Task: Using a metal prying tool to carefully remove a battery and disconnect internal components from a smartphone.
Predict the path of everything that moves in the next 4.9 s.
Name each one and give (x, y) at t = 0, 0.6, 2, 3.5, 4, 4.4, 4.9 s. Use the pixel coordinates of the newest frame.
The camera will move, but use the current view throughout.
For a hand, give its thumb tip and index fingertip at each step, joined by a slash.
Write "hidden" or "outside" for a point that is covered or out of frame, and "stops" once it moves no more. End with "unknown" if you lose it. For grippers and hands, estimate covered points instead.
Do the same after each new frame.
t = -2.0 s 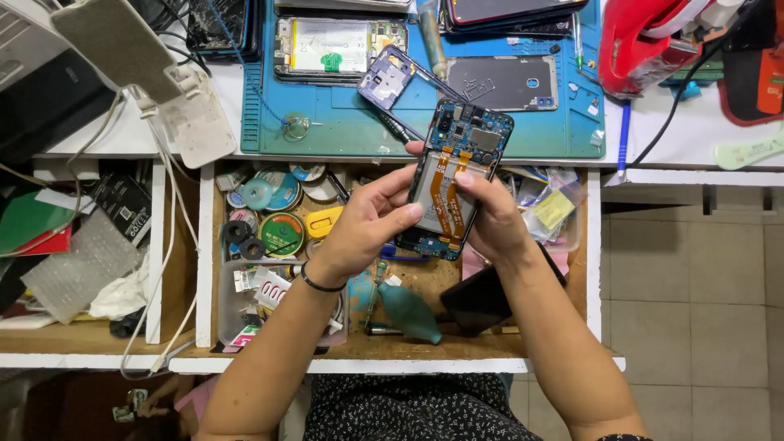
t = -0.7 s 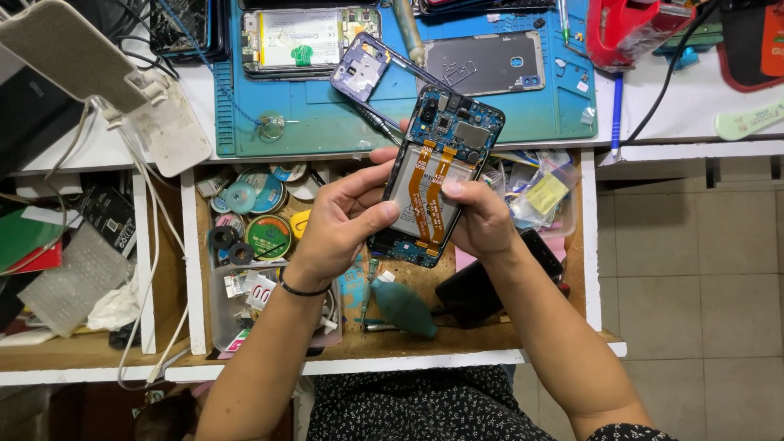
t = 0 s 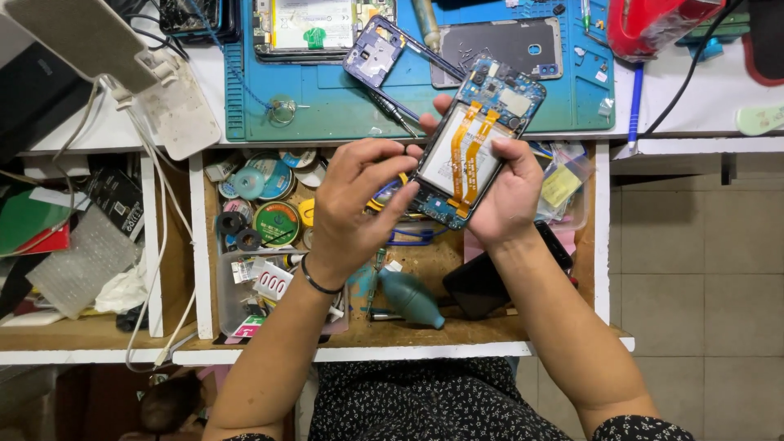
opened smartphone with exposed battery and orange flex cables: (475, 142) (450, 160) (426, 178) (417, 186) stops
left hand: (420, 181)/(416, 158) (419, 179)/(416, 146) (405, 174)/(405, 155) (385, 167)/(380, 143) (401, 173)/(399, 158) stops
right hand: (494, 145)/(447, 99) (458, 172)/(418, 122) (422, 188)/(417, 189) (425, 190)/(408, 190) (416, 192)/(402, 192) (446, 186)/(437, 185) (407, 193)/(400, 189)

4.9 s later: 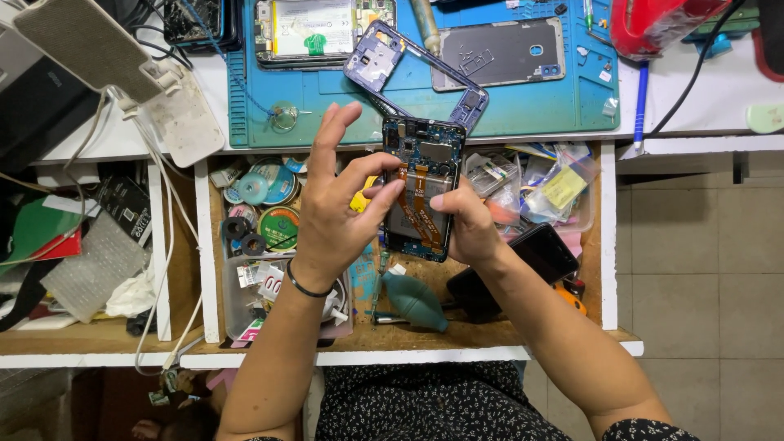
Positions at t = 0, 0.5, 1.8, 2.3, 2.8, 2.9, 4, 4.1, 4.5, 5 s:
right hand: (408, 198)/(401, 194) (403, 198)/(411, 199) (416, 184)/(404, 192) (416, 184)/(409, 194) (416, 186)/(408, 189) (413, 185)/(406, 181) (425, 189)/(417, 193) (425, 189)/(419, 195) (426, 187)/(424, 202) (419, 168)/(422, 200)

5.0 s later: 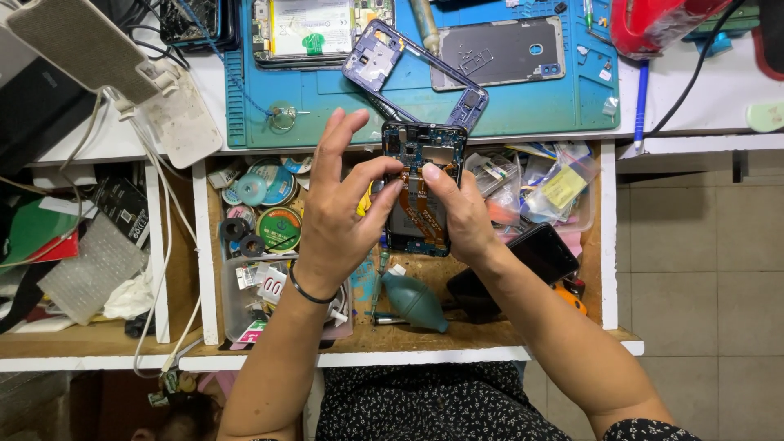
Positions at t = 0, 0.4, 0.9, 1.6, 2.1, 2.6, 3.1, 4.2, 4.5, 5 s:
left hand: (399, 180)/(402, 165) (397, 180)/(399, 167) (399, 181)/(401, 169) (399, 178)/(399, 167) (403, 172)/(408, 165) (403, 169)/(408, 161) (403, 171)/(409, 163) (425, 186)/(428, 166) (425, 185)/(430, 168) (421, 186)/(421, 169)
right hand: (418, 166)/(421, 199) (418, 165)/(412, 191) (410, 167)/(409, 191) (414, 158)/(411, 184) (417, 157)/(412, 178) (415, 158)/(410, 179) (410, 165)/(407, 186) (445, 167)/(401, 160) (439, 177)/(404, 148) (444, 170)/(405, 161)

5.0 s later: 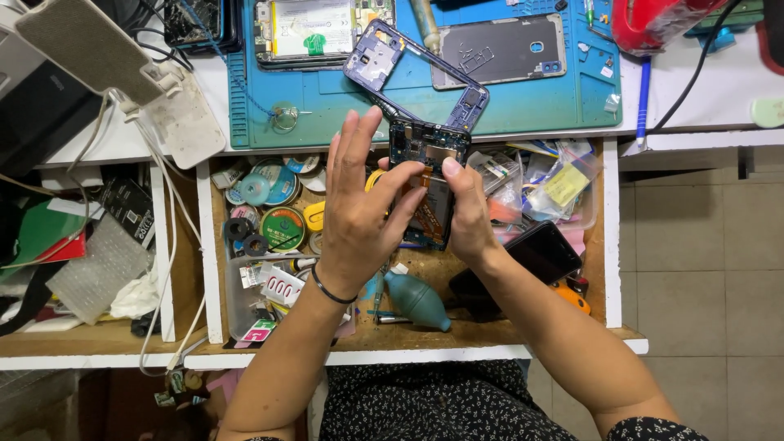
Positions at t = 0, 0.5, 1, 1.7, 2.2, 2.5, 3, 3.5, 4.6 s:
opened smartphone with exposed battery and orange flex cables: (425, 184) (425, 184) (424, 185) (420, 186) (408, 194) (410, 192) (424, 186) (441, 171) (435, 175)
left hand: (421, 183)/(421, 165) (445, 269)/(409, 255) (444, 268)/(410, 257) (452, 267)/(410, 256) (430, 241)/(400, 247) (437, 241)/(404, 252) (393, 255)/(388, 251) (443, 201)/(424, 157) (387, 171)/(367, 114)
right hand: (445, 167)/(406, 158) (440, 163)/(399, 159) (435, 170)/(393, 154) (430, 171)/(388, 157) (423, 179)/(397, 173) (424, 182)/(399, 173) (444, 167)/(402, 155) (509, 136)/(411, 139) (510, 130)/(399, 148)

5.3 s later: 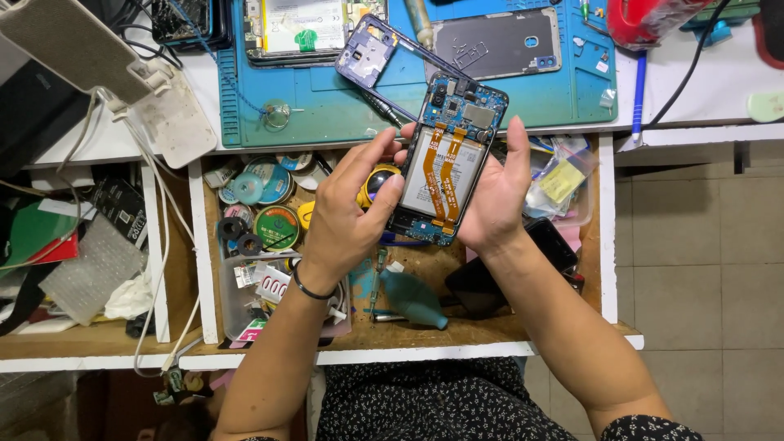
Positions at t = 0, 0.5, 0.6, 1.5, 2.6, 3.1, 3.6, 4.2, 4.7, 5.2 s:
opened smartphone with exposed battery and orange flex cables: (447, 159) (439, 166) (433, 172) (434, 163) (435, 158) (443, 153) (444, 153) (421, 164) (417, 170) (435, 158)
left hand: (397, 178)/(390, 128) (394, 178)/(386, 127) (386, 173)/(378, 123) (421, 185)/(397, 128) (402, 183)/(377, 125) (409, 190)/(384, 127) (398, 184)/(381, 128) (408, 189)/(406, 159) (408, 187)/(406, 177) (424, 204)/(425, 192)
right hand: (518, 120)/(412, 125) (491, 123)/(401, 135) (482, 124)/(391, 142) (465, 156)/(415, 149) (409, 182)/(411, 125) (409, 175)/(428, 125) (413, 172)/(427, 119) (396, 191)/(410, 136) (396, 200)/(405, 137) (435, 168)/(456, 111)

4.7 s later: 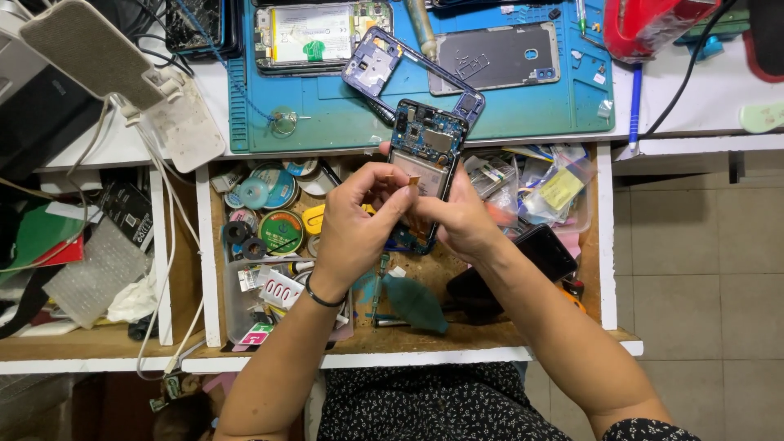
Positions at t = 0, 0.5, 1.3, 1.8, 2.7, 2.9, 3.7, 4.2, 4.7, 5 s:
opened smartphone with exposed battery and orange flex cables: (421, 174) (439, 162) (437, 164) (417, 183) (429, 171) (422, 155) (422, 149) (421, 156) stops
left hand: (413, 191)/(411, 181) (429, 206)/(430, 195) (425, 212)/(431, 208) (417, 205)/(410, 168) (404, 192)/(394, 147) (398, 180)/(388, 140) (391, 178)/(388, 144) (386, 196)/(392, 149) (392, 207)/(397, 156) (397, 207)/(395, 159)
right hand: (401, 203)/(410, 142) (439, 172)/(459, 118) (483, 149)/(448, 107) (476, 169)/(400, 175) (446, 172)/(433, 160) (430, 181)/(425, 162) (406, 194)/(410, 176) (408, 201)/(419, 191) (410, 201)/(423, 195) (417, 198)/(428, 192)

